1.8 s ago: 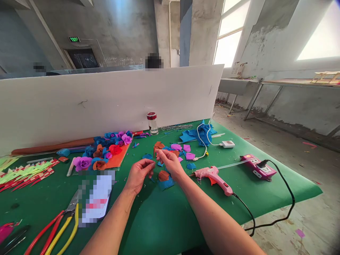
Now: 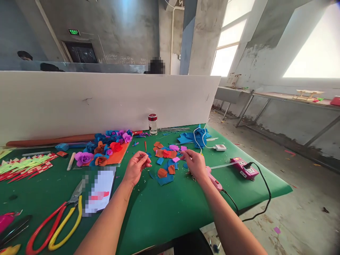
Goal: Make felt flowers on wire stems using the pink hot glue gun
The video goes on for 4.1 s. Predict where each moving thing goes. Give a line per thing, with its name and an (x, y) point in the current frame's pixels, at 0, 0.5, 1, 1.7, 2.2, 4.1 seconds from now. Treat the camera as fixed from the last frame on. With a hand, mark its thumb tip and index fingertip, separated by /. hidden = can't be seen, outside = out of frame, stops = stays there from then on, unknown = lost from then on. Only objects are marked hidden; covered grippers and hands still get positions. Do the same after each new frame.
brown-tipped wire stem: (146, 152) (146, 150) (146, 152) (148, 160) (148, 160) (145, 170)
brown felt petal strip: (163, 173) (163, 173) (163, 173) (163, 173) (163, 173) (159, 180)
left hand: (148, 156)/(147, 158) (147, 154)/(145, 156) (148, 155)/(145, 158) (151, 156)/(148, 159) (151, 157)/(149, 159) (151, 175)/(150, 178)
right hand: (182, 153)/(180, 148) (177, 152)/(175, 153) (161, 161)/(159, 161) (179, 157)/(176, 157) (176, 151)/(174, 150) (167, 175)/(167, 174)

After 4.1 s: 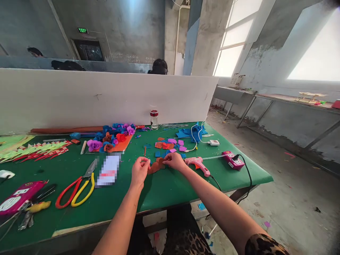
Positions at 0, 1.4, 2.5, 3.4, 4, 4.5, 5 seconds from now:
pink hot glue gun: (198, 164) (198, 164) (198, 164) (198, 162) (204, 157) (197, 170) (186, 177)
brown-tipped wire stem: (145, 155) (145, 158) (156, 158) (170, 173) stops
brown felt petal strip: (157, 166) (157, 168) (166, 166) (165, 172) (165, 175) stops
left hand: (150, 160)/(149, 162) (150, 165)/(149, 167) (166, 166)/(163, 168) (168, 175)/(165, 177) (168, 177)/(167, 174) stops
right hand: (164, 163)/(164, 162) (163, 162)/(162, 163) (171, 169)/(171, 172) (204, 164)/(206, 165) (207, 162)/(206, 163) (200, 177)/(194, 174) (189, 186)/(184, 181)

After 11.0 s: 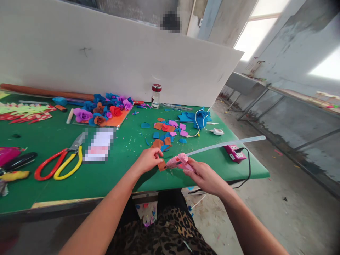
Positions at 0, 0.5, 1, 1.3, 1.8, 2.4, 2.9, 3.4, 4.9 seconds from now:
pink hot glue gun: (181, 161) (182, 161) (183, 160) (184, 160) (189, 160) (180, 163) (180, 163) (188, 162) (195, 149)
brown-tipped wire stem: (166, 157) (166, 157) (166, 158) (166, 158) (166, 157) (166, 157) (166, 157) (166, 157) (147, 114)
brown felt petal strip: (160, 161) (161, 161) (161, 160) (161, 160) (161, 160) (160, 160) (160, 160) (160, 160) (153, 143)
left hand: (162, 160)/(162, 158) (162, 160)/(162, 159) (162, 160)/(163, 158) (162, 160)/(163, 158) (162, 160)/(163, 158) (163, 160)/(163, 159) (163, 160)/(162, 159) (162, 160)/(163, 158) (149, 126)/(150, 121)
right hand: (185, 170)/(184, 171) (185, 169)/(181, 166) (187, 169)/(181, 165) (188, 169)/(181, 162) (191, 167)/(189, 170) (183, 171)/(183, 171) (184, 171)/(182, 171) (191, 169)/(188, 173) (151, 128)/(150, 131)

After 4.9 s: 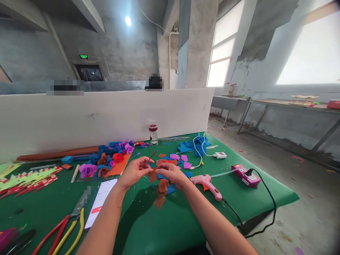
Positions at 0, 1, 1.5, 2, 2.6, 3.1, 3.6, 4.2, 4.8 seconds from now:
brown-tipped wire stem: (150, 158) (158, 164) (159, 165) (162, 167) stops
left hand: (154, 170)/(154, 164) (159, 166)/(158, 168) (160, 169)/(158, 172) (163, 171)/(161, 174) stops

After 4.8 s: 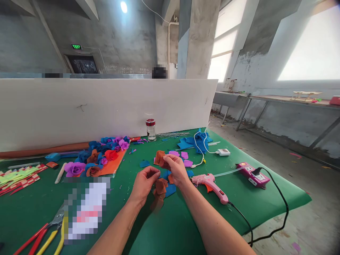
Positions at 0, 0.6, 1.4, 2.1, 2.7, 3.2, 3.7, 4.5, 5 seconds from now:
brown-tipped wire stem: (159, 166) (159, 167) (158, 167) (156, 165) (151, 167) stops
left hand: (163, 172)/(160, 174) (163, 173)/(160, 175) (163, 173)/(160, 175) (158, 170)/(157, 169) (151, 165)/(151, 164) (151, 165)/(151, 165) (151, 165)/(151, 165) (151, 165)/(150, 166) (149, 163)/(150, 164)
right hand: (163, 156)/(163, 161) (162, 157)/(162, 162) (161, 158)/(161, 160) (155, 165)/(156, 167) (152, 168)/(153, 171) (151, 169)/(153, 171) (151, 170)/(152, 172) (149, 171)/(151, 173) (152, 168)/(154, 171)

